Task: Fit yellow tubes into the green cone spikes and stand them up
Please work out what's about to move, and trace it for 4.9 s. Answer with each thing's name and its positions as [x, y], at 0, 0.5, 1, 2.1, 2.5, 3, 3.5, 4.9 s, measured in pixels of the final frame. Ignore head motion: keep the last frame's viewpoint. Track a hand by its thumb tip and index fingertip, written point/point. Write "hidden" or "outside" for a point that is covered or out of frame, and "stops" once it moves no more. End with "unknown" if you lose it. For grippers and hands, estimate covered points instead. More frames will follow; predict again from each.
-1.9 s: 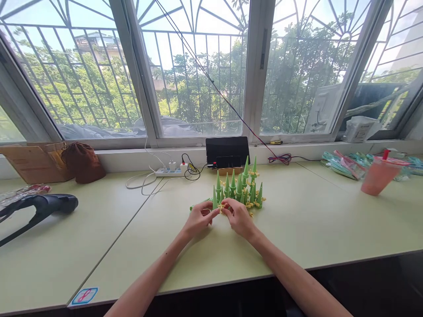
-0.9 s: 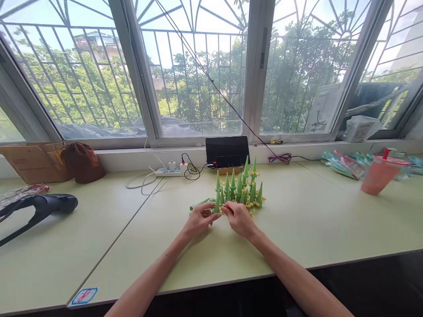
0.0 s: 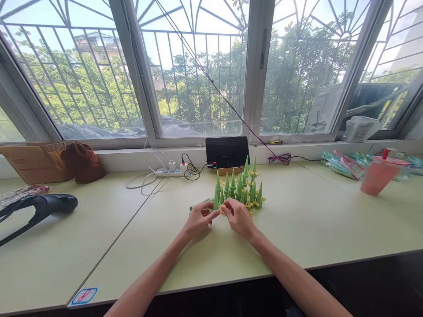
green cone spike: [216, 202] [216, 203] [217, 204] [217, 212] [217, 213] [217, 209] [217, 208] [216, 212]
left hand: [220, 210]/[218, 213] [221, 212]/[217, 216] [221, 215]/[220, 210] [218, 207]/[217, 214] [219, 210]/[216, 215] [220, 213]/[217, 213] [220, 213]/[219, 212] [216, 208]/[216, 200]

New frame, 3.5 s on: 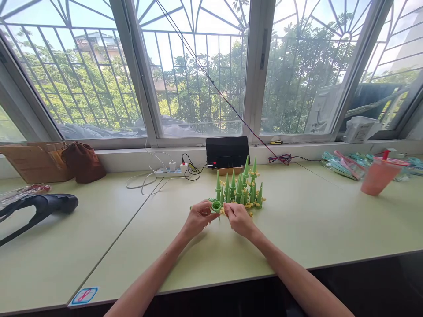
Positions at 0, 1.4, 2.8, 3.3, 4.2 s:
left hand: [221, 213]/[219, 212] [216, 208]/[217, 200] [221, 215]/[217, 210] [225, 221]/[217, 219] [222, 215]/[214, 220]

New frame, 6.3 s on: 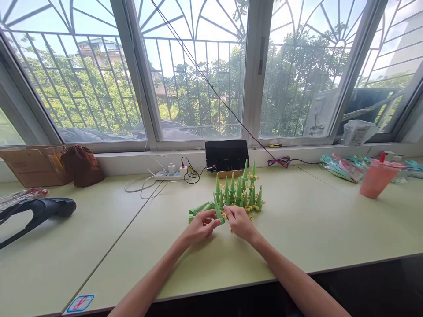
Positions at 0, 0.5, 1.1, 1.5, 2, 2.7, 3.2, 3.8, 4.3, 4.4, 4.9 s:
left hand: [221, 221]/[220, 224] [221, 220]/[224, 212] unknown

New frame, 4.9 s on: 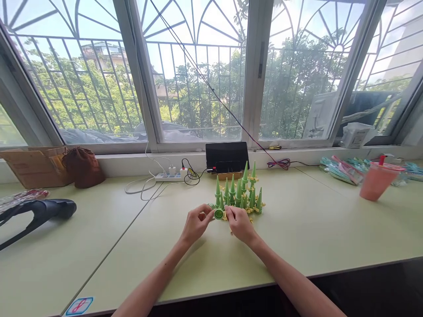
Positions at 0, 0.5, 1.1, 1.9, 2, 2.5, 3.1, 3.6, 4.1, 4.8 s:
green cone spike: [218, 214] [217, 218] [218, 218] [218, 216] [218, 216] [219, 212] [219, 214] [219, 217] [220, 222] [219, 218]
left hand: [216, 211]/[214, 215] [216, 211]/[217, 228] [219, 220]/[215, 229] [220, 223]/[220, 223] [220, 223]/[221, 222] [219, 217]/[219, 212] [218, 211]/[221, 233] [221, 218]/[218, 233] [223, 225]/[219, 228] [223, 224]/[220, 224]

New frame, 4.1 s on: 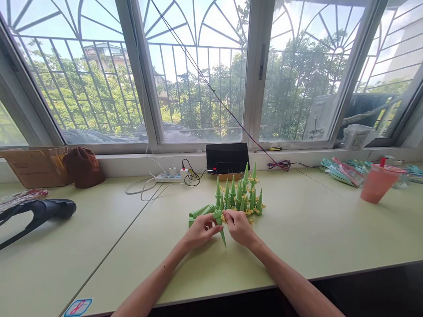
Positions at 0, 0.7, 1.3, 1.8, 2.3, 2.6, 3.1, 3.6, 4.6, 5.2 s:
green cone spike: [220, 224] [219, 219] [217, 217] [216, 216] [216, 216] [215, 218] [216, 221] [217, 221] [219, 217] [221, 213]
left hand: [223, 226]/[219, 230] [223, 226]/[220, 226] [221, 223]/[215, 227] [220, 222]/[211, 227] [221, 224]/[220, 231] [218, 216]/[220, 229] [216, 215]/[218, 228] [218, 218]/[221, 221] [221, 221]/[221, 221] [219, 216]/[217, 213]

